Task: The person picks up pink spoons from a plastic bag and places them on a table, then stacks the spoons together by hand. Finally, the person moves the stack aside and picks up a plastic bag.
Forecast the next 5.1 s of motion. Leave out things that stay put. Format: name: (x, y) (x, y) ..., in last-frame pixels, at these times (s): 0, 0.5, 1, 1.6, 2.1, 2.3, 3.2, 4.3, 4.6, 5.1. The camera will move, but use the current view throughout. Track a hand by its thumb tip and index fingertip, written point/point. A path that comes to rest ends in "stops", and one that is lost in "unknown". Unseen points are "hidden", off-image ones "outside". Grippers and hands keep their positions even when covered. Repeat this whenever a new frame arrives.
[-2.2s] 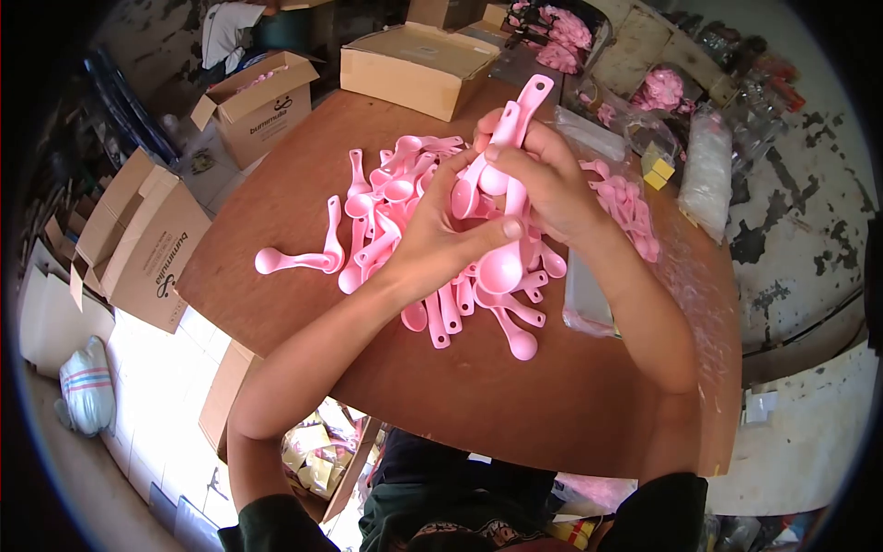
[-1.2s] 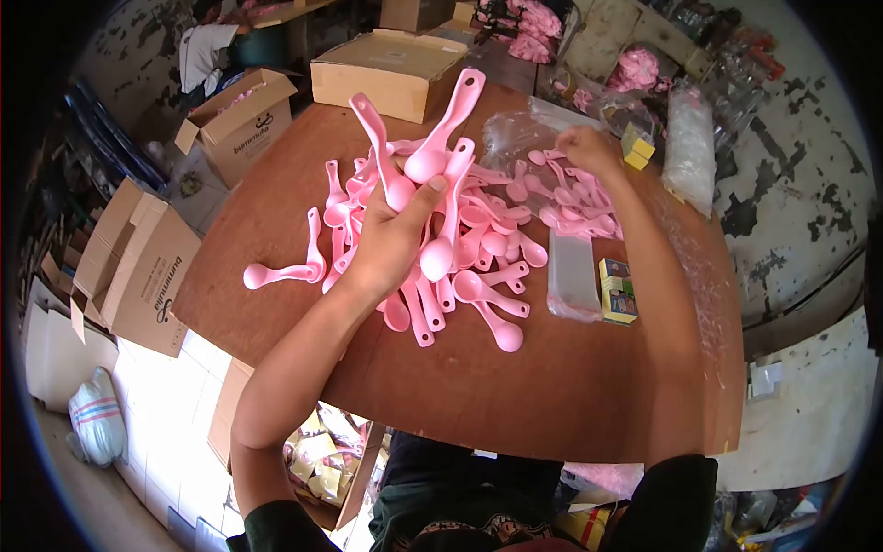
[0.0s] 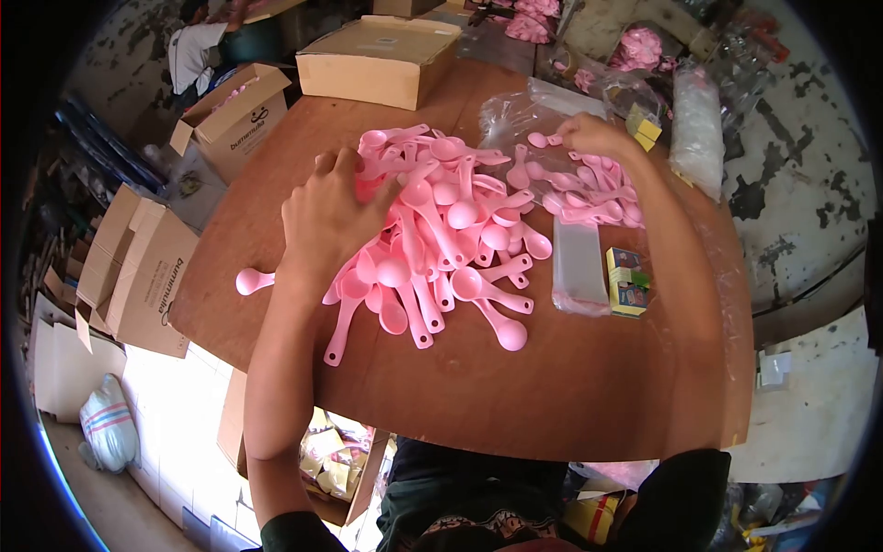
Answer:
bunch of pink spoons: hidden hidden (534, 136) (534, 142) (610, 113) (592, 116) (458, 174) (504, 163) (472, 194) (408, 188)
left hand: (395, 176)/(357, 168) (398, 165)/(359, 152) (396, 166)/(356, 151) (391, 171)/(353, 155) (384, 164)/(348, 138) (436, 186)/(417, 134) (438, 181)/(451, 174) (429, 179)/(385, 116) (478, 215)/(462, 157) (433, 225)/(443, 190)
right hand: (561, 138)/(553, 132) (564, 143)/(572, 140) (532, 169)/(538, 129) (545, 173)/(536, 132) (602, 108)/(593, 90) (576, 110)/(562, 80) (441, 159)/(437, 150) (457, 93)/(497, 103) (439, 110)/(412, 133) (464, 143)/(469, 129)

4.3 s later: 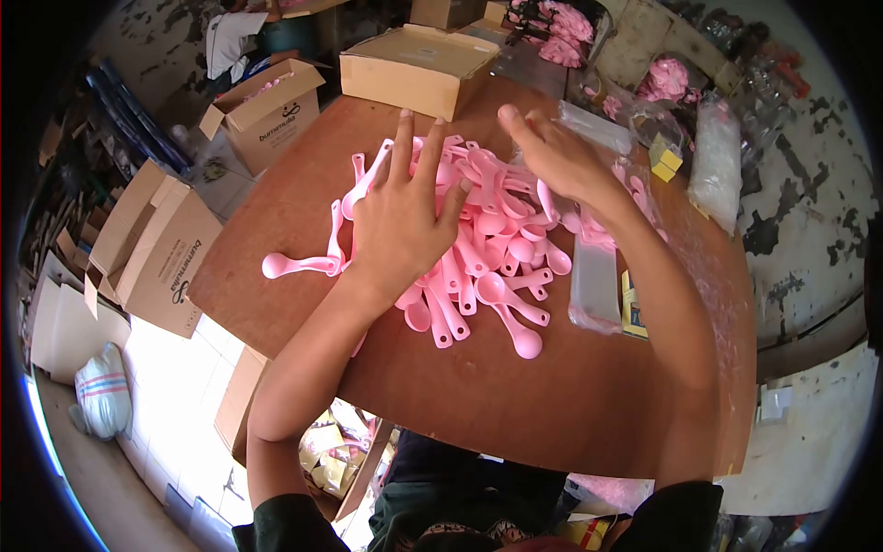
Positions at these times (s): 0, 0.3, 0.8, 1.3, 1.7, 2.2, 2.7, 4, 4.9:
bunch of pink spoons: (535, 179) (508, 203) (450, 191) (405, 168) (411, 171) (417, 173) (440, 172) hidden hidden
bunch of pink spoons: hidden hidden hidden (547, 153) (557, 158) (587, 159) (557, 148) hidden hidden
bunch of pink spoons: hidden hidden hidden hidden hidden hidden hidden (607, 199) (564, 170)
left hand: (467, 186)/(433, 123) (510, 223)/(500, 169) (469, 228)/(481, 197) (432, 200)/(431, 173) (438, 201)/(437, 178) (445, 198)/(443, 183) (479, 186)/(476, 176) (462, 191)/(418, 136) (456, 187)/(433, 139)
right hand: (499, 110)/(532, 123) (487, 123)/(458, 141) (504, 156)/(508, 144) (557, 160)/(540, 132) (572, 169)/(559, 152) (602, 175)/(596, 165) (560, 160)/(541, 149) (596, 183)/(611, 179) (572, 187)/(569, 165)

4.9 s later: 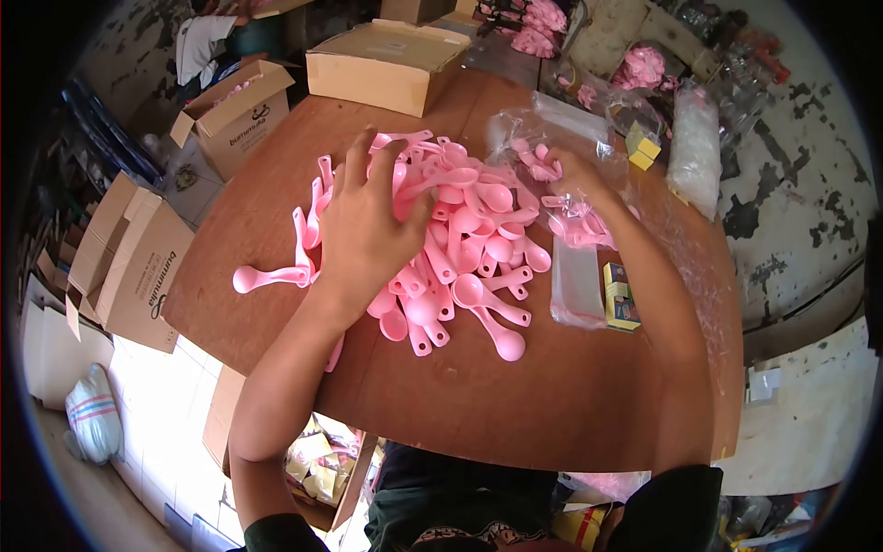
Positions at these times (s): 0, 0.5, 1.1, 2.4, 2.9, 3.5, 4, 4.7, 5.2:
bunch of pink spoons: (539, 163) (596, 133) (455, 136) (485, 136) (468, 175) (423, 158) (427, 159) (410, 148) (425, 177)
bunch of pink spoons: hidden hidden hidden hidden hidden (605, 227) (603, 206) (638, 105) (501, 110)
left hand: (427, 189)/(400, 138) (437, 192)/(431, 139) (466, 196)/(434, 156) (399, 173)/(377, 136) (477, 210)/(478, 180) (453, 186)/(453, 163) (452, 189)/(455, 166) (443, 178)/(444, 155) (480, 199)/(467, 172)
right hand: (548, 180)/(544, 157) (590, 114)/(584, 110) (444, 117)/(435, 111) (469, 141)/(458, 138) (460, 191)/(426, 146) (605, 210)/(610, 196) (603, 222)/(597, 195) (630, 86)/(622, 85) (493, 94)/(469, 94)

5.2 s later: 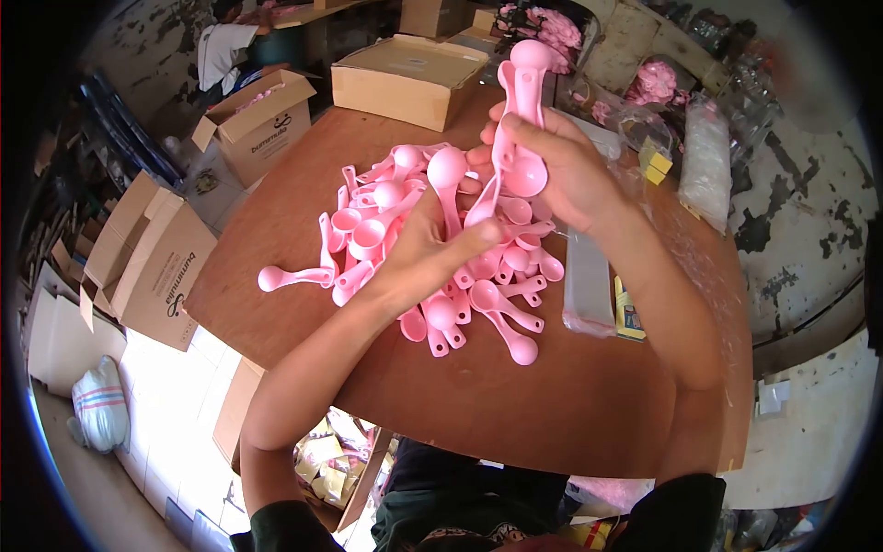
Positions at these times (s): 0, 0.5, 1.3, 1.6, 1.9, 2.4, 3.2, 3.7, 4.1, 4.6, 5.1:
bunch of pink spoons: (448, 186) (399, 151) hidden hidden hidden hidden hidden hidden hidden hidden hidden
bunch of pink spoons: (516, 127) (529, 98) (473, 100) (419, 169) (414, 164) (418, 166) (401, 160) (385, 137) hidden hidden hidden
bunch of pink spoons: hidden hidden hidden hidden (569, 191) (558, 188) (623, 128) (513, 171) hidden hidden hidden
pink spoon: hidden hidden hidden hidden hidden hidden hidden hidden hidden (588, 177) (671, 161)
left hand: (497, 206)/(485, 183) (403, 169)/(403, 178) (442, 191)/(412, 139) (424, 163)/(456, 173) (413, 154)/(440, 166) (422, 156)/(445, 171) (409, 150)/(434, 167) (386, 151)/(388, 154) (424, 175)/(404, 152) (431, 180)/(412, 158) (433, 185)/(423, 160)
right hand: (509, 113)/(487, 113) (512, 85)/(498, 90) (475, 134)/(467, 147) (515, 154)/(497, 172) (593, 186)/(568, 162) (581, 197)/(548, 167) (618, 125)/(606, 114) (479, 148)/(469, 161) (557, 156)/(549, 150) (591, 187)/(592, 176) (673, 161)/(673, 149)

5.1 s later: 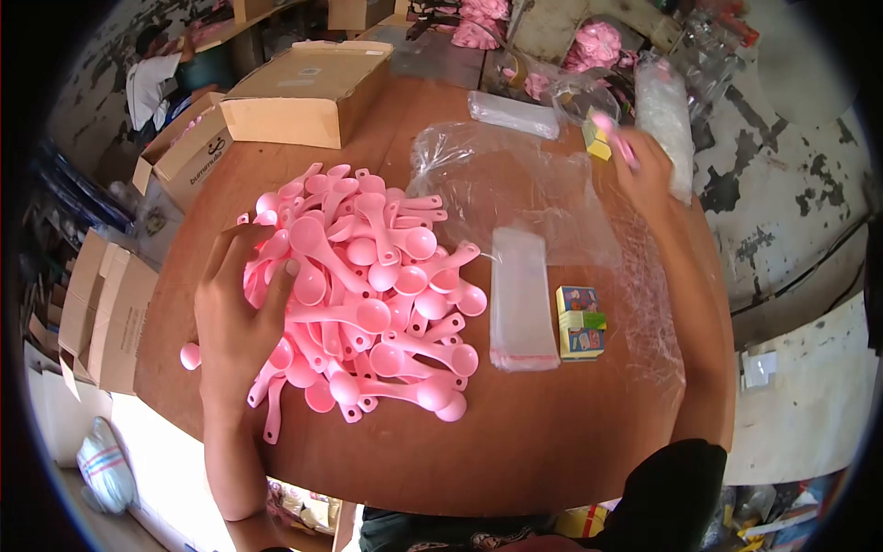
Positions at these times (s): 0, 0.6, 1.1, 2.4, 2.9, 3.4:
clear plastic bag: (510, 190) (510, 190) (510, 190) (540, 196) (430, 115) (464, 152)
white bundle of plastic bags: (665, 124) (665, 124) (665, 124) (711, 115) (535, 73) (580, 153)
left hand: (283, 259)/(268, 229) (276, 257)/(261, 228) (283, 242)/(274, 220) (535, 225)/(560, 191) outside outside
right hand: (618, 141)/(618, 126) (569, 214)/(562, 180) (622, 164)/(639, 153) (699, 171)/(688, 171) (601, 165)/(589, 168) (643, 286)/(631, 64)

